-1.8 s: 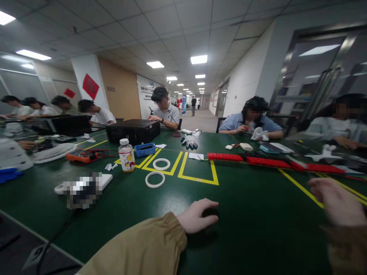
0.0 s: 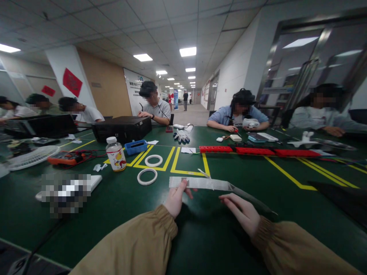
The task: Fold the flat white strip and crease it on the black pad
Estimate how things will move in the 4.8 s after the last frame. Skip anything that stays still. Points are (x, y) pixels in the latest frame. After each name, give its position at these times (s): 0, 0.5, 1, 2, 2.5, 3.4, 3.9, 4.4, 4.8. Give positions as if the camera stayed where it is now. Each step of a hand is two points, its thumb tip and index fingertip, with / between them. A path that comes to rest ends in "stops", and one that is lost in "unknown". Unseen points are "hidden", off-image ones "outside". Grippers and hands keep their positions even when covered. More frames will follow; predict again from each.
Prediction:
flat white ribbon cable: (221, 186) (233, 186) (233, 194) (234, 195) (228, 192) (226, 198) (226, 204) (233, 223) (238, 230)
curled white tape scrap: (204, 173) (210, 176) (206, 184) (208, 184) (205, 181) (204, 182) (202, 189) (212, 200) (214, 202)
left hand: (186, 179)/(195, 189) (190, 183)/(196, 194) (187, 179)/(184, 193) (192, 182)/(196, 194) (191, 182)/(189, 190) (191, 183)/(189, 194) (195, 191)/(194, 199) (208, 209)/(206, 211) (208, 213)/(207, 215)
right hand: (226, 197)/(222, 197) (242, 185)/(242, 185) (239, 188)/(242, 204) (240, 187)/(245, 203) (236, 189)/(234, 188) (231, 201)/(238, 210) (231, 204)/(239, 215) (222, 197)/(215, 191) (215, 199)/(210, 194)

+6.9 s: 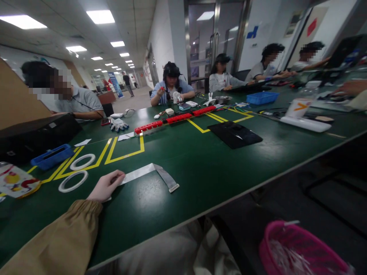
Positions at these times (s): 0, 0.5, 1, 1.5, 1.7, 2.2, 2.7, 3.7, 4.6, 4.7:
white tape roll: (73, 181) (73, 181) (76, 180) (101, 171) (98, 173) (100, 170) (99, 171) (105, 166) (82, 171) (78, 167)
left hand: (126, 177)/(126, 178) (121, 174)/(125, 175) (86, 179)/(81, 182) (104, 173)/(108, 172) (101, 174)/(107, 169) (103, 177)/(103, 160) (102, 177)/(99, 158) (102, 173)/(104, 178) (99, 174)/(103, 172) (99, 174)/(104, 170)

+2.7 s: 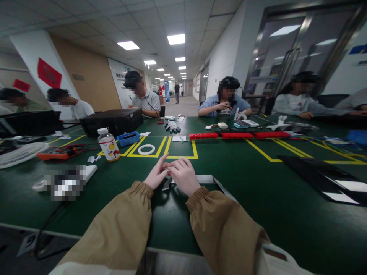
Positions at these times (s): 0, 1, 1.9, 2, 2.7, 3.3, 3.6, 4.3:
flat white ribbon cable: (204, 180) (204, 180) (204, 180) (204, 180) (204, 180) (204, 180) (204, 180) (195, 178)
white tape roll: (170, 165) (174, 163) (164, 162) (164, 157) (169, 164) (148, 162) (151, 160) (151, 161)
straight white tape piece: hidden hidden hidden hidden hidden (198, 164) (206, 163) (191, 172)
left hand: (170, 172)/(170, 153) (169, 167)/(166, 172) (171, 168)/(171, 167) (172, 168)/(174, 166) (175, 171)/(175, 173) (154, 162)/(152, 166) (154, 165)/(154, 166) (184, 184)/(186, 177)
right hand: (170, 171)/(168, 170) (185, 160)/(185, 162) (175, 168)/(174, 168) (176, 168)/(176, 171) (180, 171)/(179, 173) (197, 162)/(199, 161) (204, 161)/(206, 158) (190, 172)/(192, 167)

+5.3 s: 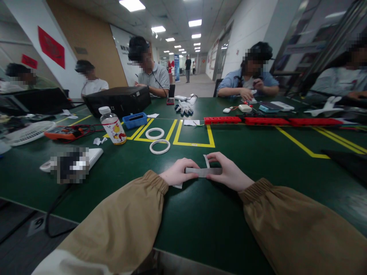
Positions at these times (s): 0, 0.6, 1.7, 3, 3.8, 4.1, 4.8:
flat white ribbon cable: (213, 172) (225, 166) (244, 159) (238, 172) (230, 176) (231, 174) (233, 170)
black pad: (350, 168) (350, 168) (350, 168) (350, 168) outside (290, 155) (224, 160)
straight white tape piece: (207, 163) (209, 156) (220, 153) (213, 158) (210, 165) (211, 163) (211, 157)
left hand: (199, 175)/(201, 172) (198, 168)/(199, 166) (197, 154)/(198, 154) (200, 170)/(203, 162) (200, 175)/(200, 168) (201, 173)/(200, 167) (198, 170)/(198, 160)
right hand: (208, 175)/(206, 158) (222, 173)/(219, 153) (249, 162)/(253, 170) (260, 155)/(260, 156) (328, 168)/(328, 172) (263, 158)/(265, 158) (237, 176)/(227, 171)

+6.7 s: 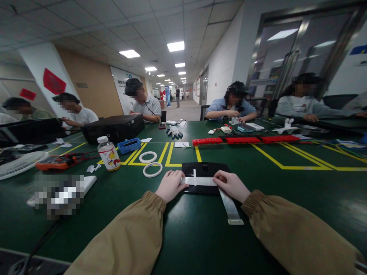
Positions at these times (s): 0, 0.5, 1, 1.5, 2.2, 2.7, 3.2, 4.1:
flat white ribbon cable: (206, 181) (205, 182) (205, 183) (198, 182) (208, 182) stops
left hand: (188, 185)/(184, 180) (188, 183)/(183, 179) (186, 180)/(182, 179) (186, 180)/(183, 178) (192, 184)/(200, 172) (195, 185)/(200, 173) (199, 194)/(201, 182) (200, 192)/(200, 192)
right hand: (214, 179)/(216, 181) (214, 179)/(215, 182) (214, 181)/(216, 181) (198, 181)/(192, 175) (206, 197)/(202, 173) (207, 196)/(204, 170) stops

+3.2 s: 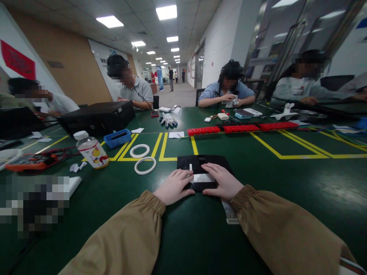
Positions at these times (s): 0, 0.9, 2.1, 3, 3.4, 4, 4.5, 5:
flat white ribbon cable: (205, 178) (207, 178) (211, 178) (211, 178) (214, 176) (273, 155) (307, 164) (322, 168)
black pad: (204, 173) (204, 173) (204, 173) (204, 173) (213, 174) (287, 160) (338, 176) (356, 179)
straight white tape piece: (191, 168) (191, 168) (191, 168) (191, 168) (201, 168) (271, 148) (310, 159) (321, 160)
left hand: (196, 192)/(198, 178) (196, 190)/(196, 190) (148, 163)/(149, 161) (145, 156)/(147, 155) (148, 154)/(146, 155) (167, 173)/(173, 171) stops
right hand: (203, 191)/(202, 166) (206, 190)/(204, 164) (210, 191)/(210, 168) (212, 194)/(209, 168) (212, 194)/(210, 168) (264, 161)/(282, 155) (295, 166)/(324, 167) (208, 187)/(199, 181)

